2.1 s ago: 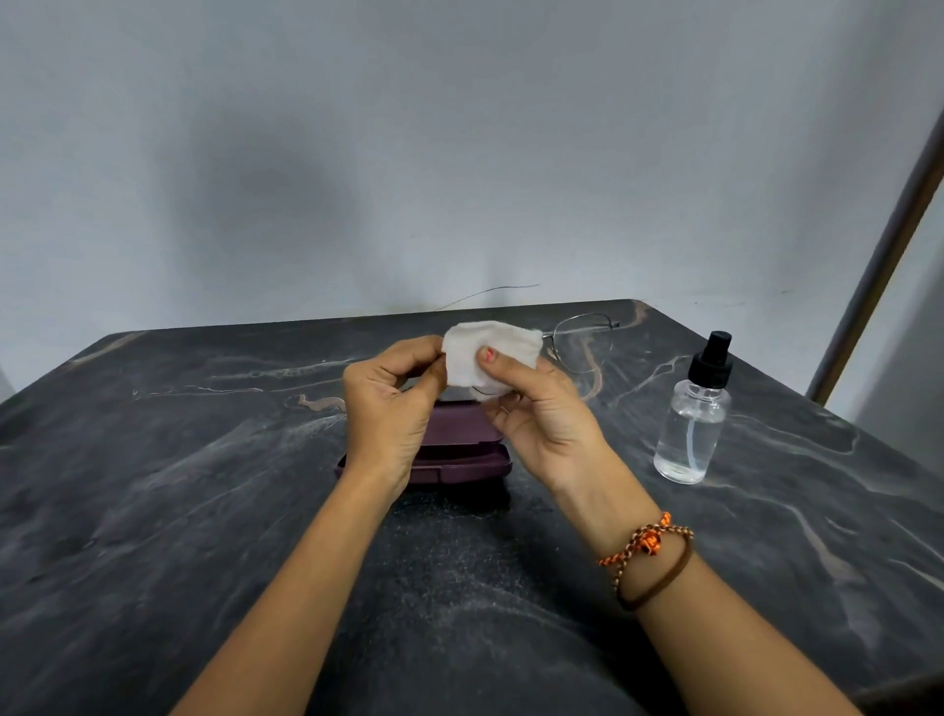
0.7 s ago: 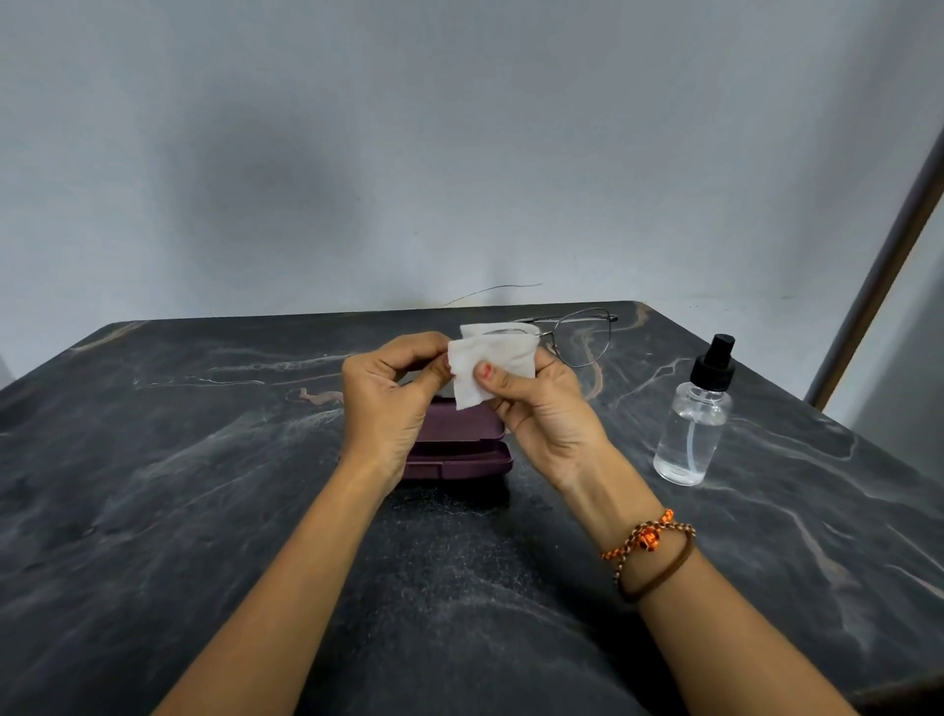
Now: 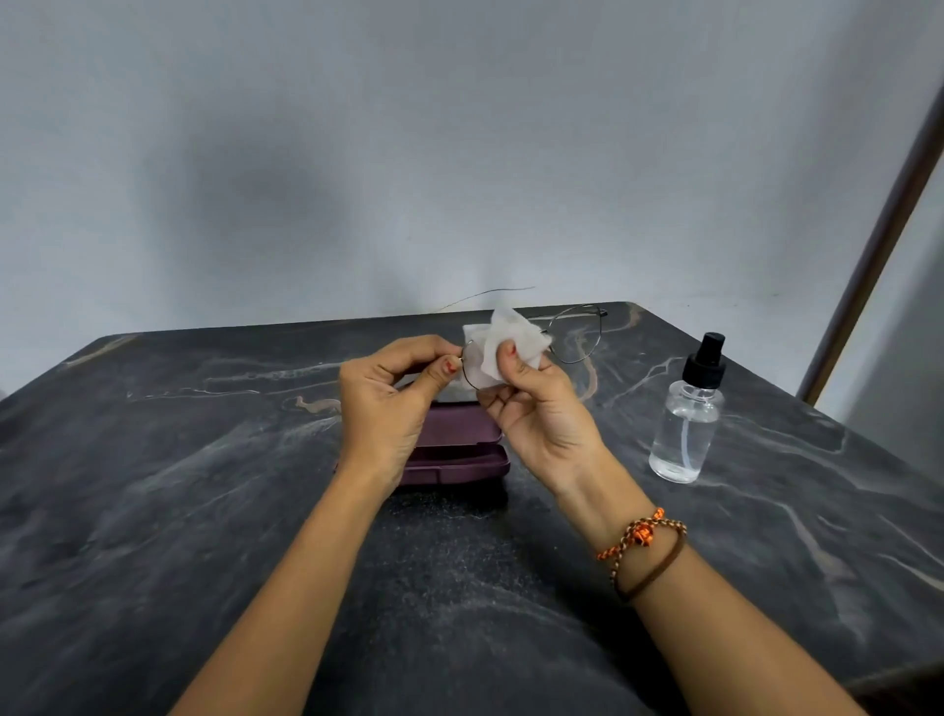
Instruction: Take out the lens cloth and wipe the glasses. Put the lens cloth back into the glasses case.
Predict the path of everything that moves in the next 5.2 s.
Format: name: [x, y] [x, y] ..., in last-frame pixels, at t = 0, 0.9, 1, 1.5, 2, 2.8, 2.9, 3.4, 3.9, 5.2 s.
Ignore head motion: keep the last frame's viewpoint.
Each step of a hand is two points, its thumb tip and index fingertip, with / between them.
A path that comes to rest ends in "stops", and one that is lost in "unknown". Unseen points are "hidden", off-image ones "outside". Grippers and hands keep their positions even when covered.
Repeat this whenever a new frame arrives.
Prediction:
metal-framed glasses: [543, 331] [540, 344] [542, 341] [536, 337] [504, 333] [467, 331] [471, 336] [473, 331] stops
white lens cloth: [503, 347] [496, 353] [498, 356] [486, 356] [484, 378] [541, 390] [557, 398] [570, 447] [562, 451] [562, 451]
left hand: [461, 360]/[467, 346] [456, 365]/[459, 353] [459, 367]/[463, 356] [447, 365]/[452, 342] [431, 351]/[434, 340] [390, 329]/[390, 317] [399, 333]/[398, 319] stops
right hand: [503, 351]/[476, 331] [491, 348]/[467, 339] [487, 351]/[471, 343] [469, 360]/[470, 338] [472, 384]/[472, 362] [534, 391]/[544, 363] [557, 394]/[564, 376] [557, 413]/[570, 409] [560, 323]/[538, 317] [550, 320]/[540, 317]

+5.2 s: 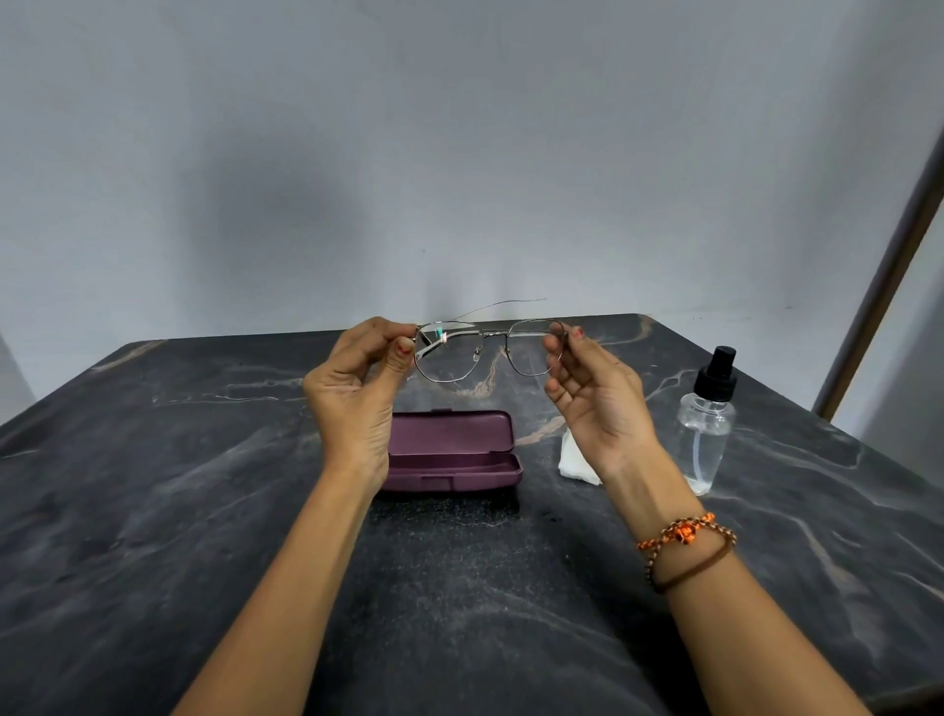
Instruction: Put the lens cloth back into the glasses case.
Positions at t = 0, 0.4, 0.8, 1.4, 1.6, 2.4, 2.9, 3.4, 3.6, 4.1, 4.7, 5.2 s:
metal-framed glasses: [493, 343] [483, 342] [476, 342] [476, 343] [476, 346] [454, 356] [230, 486] [238, 527] [236, 529] [236, 536] stops
left hand: [420, 340]/[415, 326] [406, 335]/[398, 321] [397, 336]/[393, 318] [397, 334]/[396, 317] [395, 332]/[393, 319] [379, 341]/[382, 336] [146, 475]/[143, 474] [161, 537]/[162, 520] [162, 539]/[162, 522] [163, 532]/[166, 509] [164, 449]/[170, 417] [529, 418]/[532, 404]
right hand: [563, 332]/[553, 329] [556, 332]/[548, 326] [552, 336]/[547, 324] [550, 336]/[550, 325] [549, 340]/[548, 326] [527, 352]/[527, 349] [330, 464]/[321, 475] [331, 493]/[317, 503] [331, 491]/[311, 501] [325, 486]/[319, 486] [424, 416]/[397, 392] [578, 412]/[555, 406]

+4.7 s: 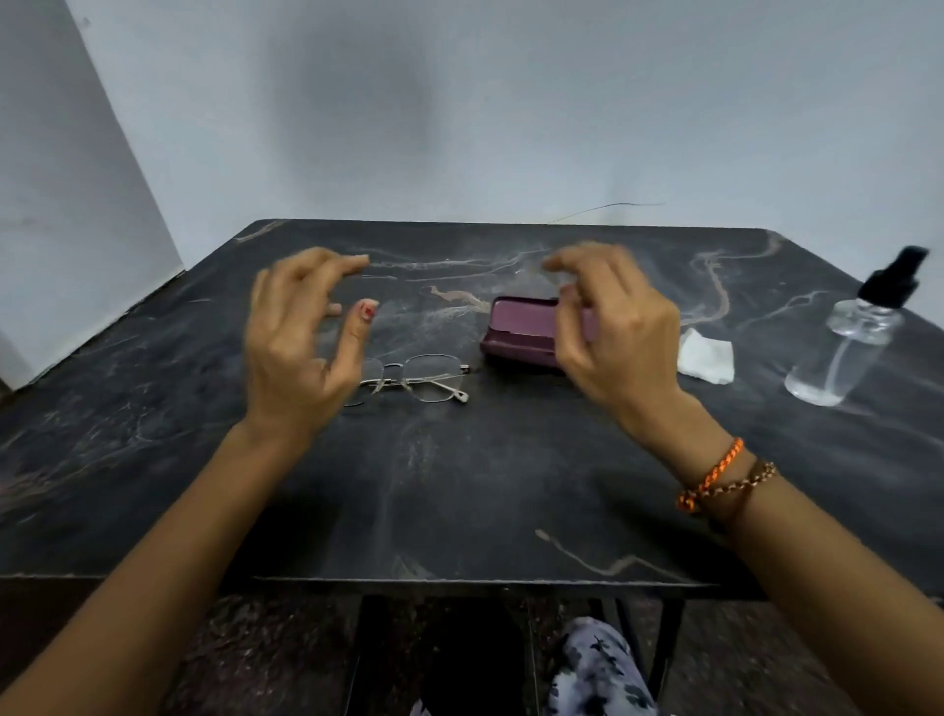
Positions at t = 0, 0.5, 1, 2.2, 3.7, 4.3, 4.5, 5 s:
white lens cloth: [705, 357] [705, 357] [696, 349] [730, 258] [586, 263] [572, 325] [567, 335] [562, 347]
left hand: [357, 286]/[356, 261] [663, 307]/[667, 294] [668, 320]/[666, 316] [696, 272]/[685, 241] [514, 246]/[492, 229] [504, 315]/[518, 305] [503, 325]/[513, 316] [494, 349]/[507, 340]
right hand: [576, 284]/[550, 261] [705, 312]/[677, 306] [672, 365]/[684, 360] [739, 241]/[736, 250] [627, 265]/[644, 223] [606, 321]/[606, 318] [603, 334]/[607, 331] [603, 346]/[608, 341]

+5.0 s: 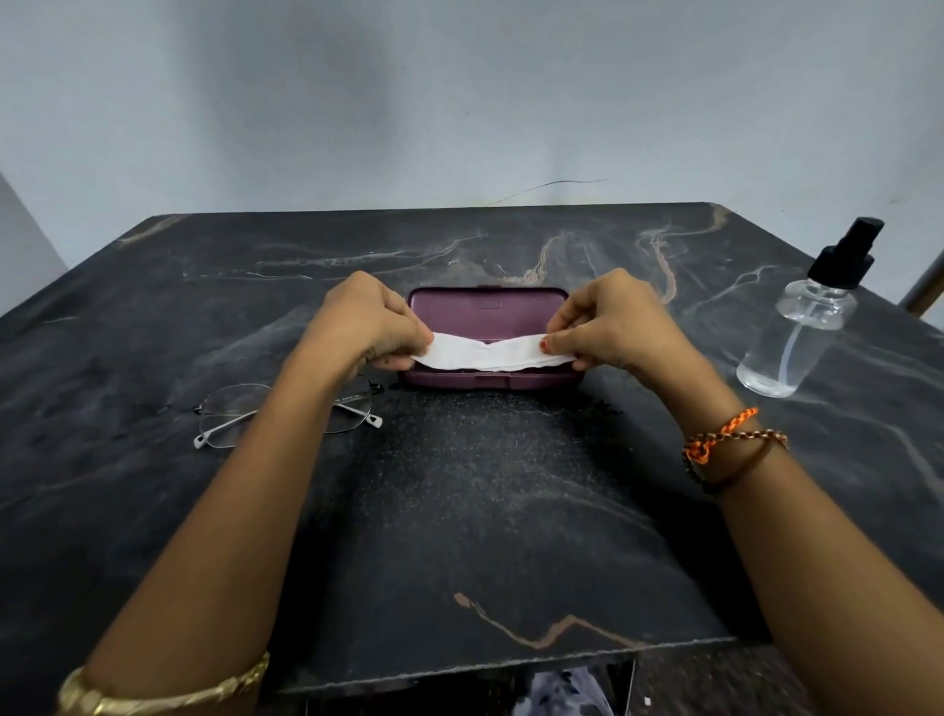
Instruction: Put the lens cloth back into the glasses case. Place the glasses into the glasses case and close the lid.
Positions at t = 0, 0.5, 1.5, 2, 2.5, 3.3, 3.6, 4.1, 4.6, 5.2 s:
metal-framed glasses: [288, 412] [288, 412] [288, 412] [288, 412] [288, 412] [288, 412] [287, 409] [301, 330] [486, 300] [495, 333]
white lens cloth: [491, 354] [489, 363] [484, 364] [483, 357] [472, 359] stops
left hand: [418, 358]/[430, 347] [411, 355]/[434, 355] [429, 371]/[433, 362] [437, 356]/[440, 346] [420, 273]/[415, 256] [203, 373]/[203, 415] [214, 389]/[206, 417] [209, 310]/[216, 326] [412, 273]/[409, 291] [431, 324]/[425, 337]
right hand: [543, 345]/[548, 340] [542, 365]/[552, 350] [556, 341]/[547, 333] [530, 350]/[522, 335] [491, 286]/[483, 282] [394, 386]/[408, 405] [391, 385]/[370, 377] [414, 300]/[398, 309] [569, 289]/[563, 304] [565, 317]/[565, 324]

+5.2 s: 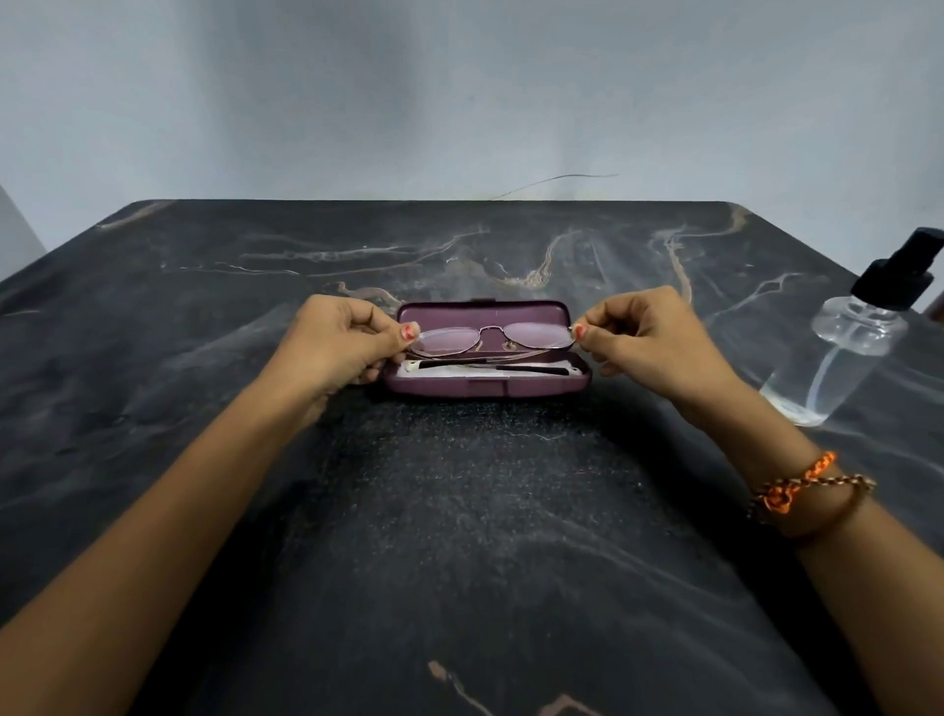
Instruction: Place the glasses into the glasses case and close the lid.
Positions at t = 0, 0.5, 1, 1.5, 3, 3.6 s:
metal-framed glasses: [491, 344] [489, 359] [489, 365] [487, 370] hidden hidden
left hand: [420, 331]/[414, 345] [422, 346]/[414, 346] [422, 391]/[410, 348] [435, 416]/[394, 325] [436, 406]/[419, 322] [424, 402]/[424, 340]
right hand: [570, 326]/[570, 336] [568, 351]/[560, 348] [568, 363]/[560, 353] [579, 309]/[576, 295] [547, 407]/[525, 344] [544, 395]/[527, 337]

